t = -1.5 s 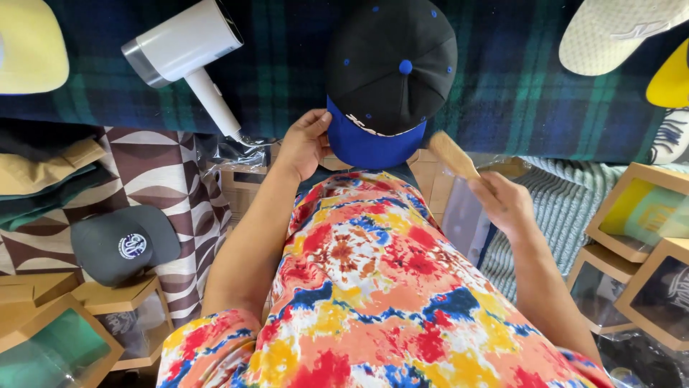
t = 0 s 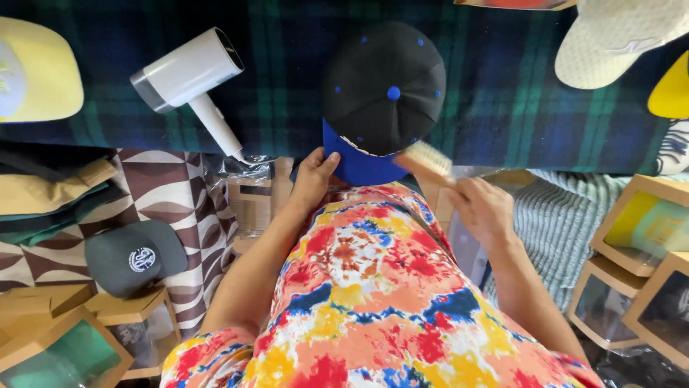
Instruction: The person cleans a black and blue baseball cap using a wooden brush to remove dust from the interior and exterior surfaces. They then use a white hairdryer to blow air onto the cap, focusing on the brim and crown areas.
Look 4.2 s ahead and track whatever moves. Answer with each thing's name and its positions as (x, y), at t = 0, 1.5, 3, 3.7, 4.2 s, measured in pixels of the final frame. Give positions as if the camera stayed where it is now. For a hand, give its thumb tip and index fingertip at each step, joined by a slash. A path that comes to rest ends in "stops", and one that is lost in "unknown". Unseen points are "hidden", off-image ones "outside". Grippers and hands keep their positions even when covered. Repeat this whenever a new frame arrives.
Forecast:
wooden brush: (426, 165) (465, 139) (460, 93) (452, 37) (452, 28)
left hand: (335, 153)/(338, 155) (333, 151)/(337, 156) (389, 154)/(370, 111) (386, 152)/(370, 110) (376, 18)/(391, 30)
right hand: (446, 191)/(455, 191) (473, 165)/(485, 171) (461, 125)/(453, 125) (470, 75)/(471, 74) (471, 49)/(470, 65)

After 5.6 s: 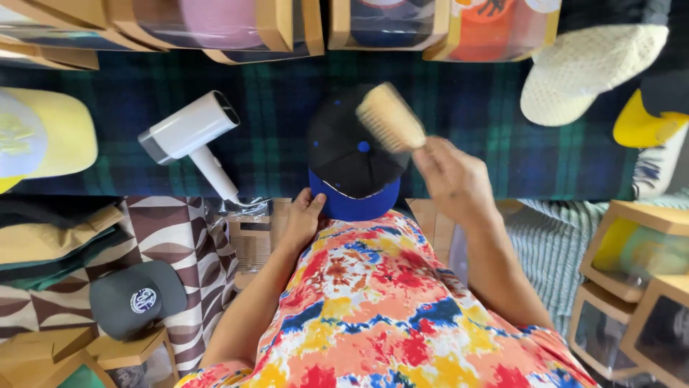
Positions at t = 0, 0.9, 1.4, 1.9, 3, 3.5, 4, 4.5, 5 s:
wooden brush: (396, 122) (414, 160) (365, 115) (400, 138) (383, 132) (360, 137) (335, 116) (335, 141) (354, 145)
left hand: (321, 193)/(325, 193) (318, 193)/(321, 194) (371, 155)/(371, 142) (379, 128)/(360, 137) (366, 145)/(343, 149) (344, 163)/(326, 172) (319, 146)/(310, 152) (321, 176)/(317, 172) (337, 177)/(327, 182)
right hand: (418, 152)/(418, 147) (417, 177)/(412, 188) (364, 182)/(367, 161) (355, 182)/(353, 173) (357, 183)/(354, 174) (357, 183)/(359, 178) (360, 181)/(357, 174) (397, 129)/(397, 107) (404, 127)/(404, 101)

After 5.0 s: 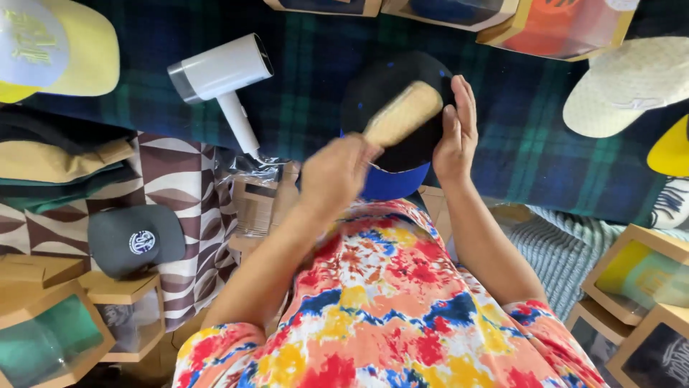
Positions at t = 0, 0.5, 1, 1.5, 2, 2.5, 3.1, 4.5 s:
wooden brush: (398, 119) (374, 71) (346, 68) (318, 132) (361, 144) (344, 160) (367, 205) (406, 131)
left hand: (375, 150)/(362, 154) (350, 95)/(330, 107) (345, 75)/(316, 85) (307, 153)/(300, 167) (359, 173)/(355, 153) (302, 148)/(336, 159) (345, 149)/(351, 153) (344, 160)/(348, 160)
right hand: (450, 110)/(456, 82) (458, 114)/(464, 90) (420, 144)/(424, 133) (418, 142)/(422, 136) (386, 182)/(391, 164) (362, 184)/(372, 176) (389, 214)/(397, 209) (426, 160)/(440, 167)

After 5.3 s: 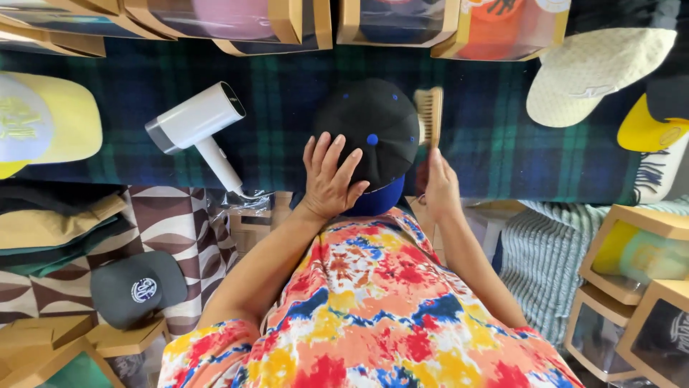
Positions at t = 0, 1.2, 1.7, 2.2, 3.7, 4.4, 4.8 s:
wooden brush: (432, 122) (448, 117) stops
white hairdryer: (197, 124) (197, 124) (197, 124) (190, 130) (375, 85) (357, 81) (410, 83)
left hand: (367, 188)/(359, 150) (320, 168)/(318, 156) (284, 162)/(274, 154) (223, 159)/(205, 157) (331, 121)/(321, 85) (318, 120)/(308, 82) (365, 110)/(355, 85)
right hand: (435, 150)/(420, 169) (415, 163)/(414, 151) (412, 162)/(421, 149) (365, 188)/(365, 182) (350, 183)/(353, 183) stops

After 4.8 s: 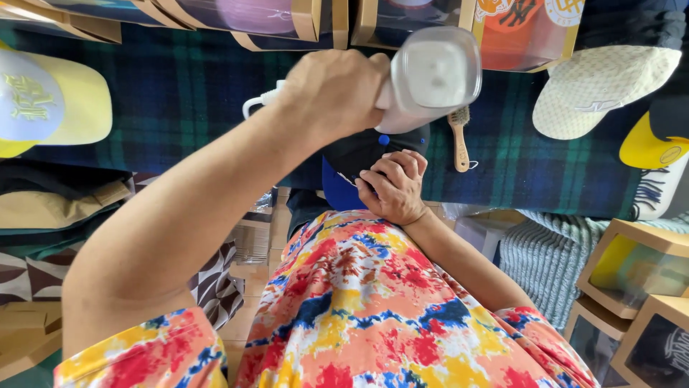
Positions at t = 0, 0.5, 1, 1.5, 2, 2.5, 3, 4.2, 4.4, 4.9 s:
white hairdryer: (426, 81) (424, 59) (427, 41) (404, 86) (423, 69) (390, 40) (335, 93) (277, 133) (316, 103) (382, 80)
left hand: (381, 105)/(372, 80) (376, 94)/(370, 62) (395, 58)/(386, 40) (362, 118)/(345, 96) (402, 101)/(365, 82) (367, 68)/(340, 56) (319, 141)/(298, 128) (278, 165)/(270, 165) (313, 141)/(285, 137) (342, 126)/(323, 113)
right hand: (357, 176)/(364, 175) (357, 174)/(363, 175) (358, 175)/(364, 178) (359, 173)/(366, 175) (358, 172)/(365, 175) (359, 177)/(364, 175) (356, 179)/(364, 176) (359, 151)/(395, 90) (367, 156)/(409, 95) (368, 152)/(409, 100)

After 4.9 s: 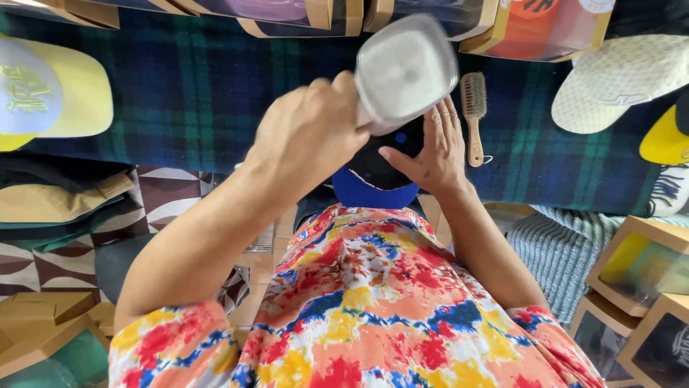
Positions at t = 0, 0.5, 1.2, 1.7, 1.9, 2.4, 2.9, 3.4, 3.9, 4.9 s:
white hairdryer: (403, 75) (420, 80) (300, 83) (303, 90) (428, 59) (311, 97) (502, 170) (488, 147) (504, 129) (477, 112)
black and blue baseball cap: (384, 144) (388, 146) (378, 135) (383, 138) (387, 142) (393, 144) (390, 144) (390, 147) (393, 140) (392, 127)
left hand: (359, 124)/(340, 110) (376, 126)/(353, 110) (298, 111)/(293, 115) (305, 125)/(289, 126) (400, 104)/(367, 86) (290, 146)/(278, 133) (452, 247)/(454, 208) (403, 173)/(378, 135) (403, 150)/(390, 124) (410, 143)/(397, 133)
right hand: (383, 148)/(428, 94) (387, 150)/(436, 95) (382, 152)/(439, 88) (380, 152)/(441, 89) (390, 154)/(450, 102) (392, 145)/(471, 99) (459, 202)/(456, 211) (486, 192)/(488, 177) (501, 182)/(522, 165) (481, 162)/(501, 129)

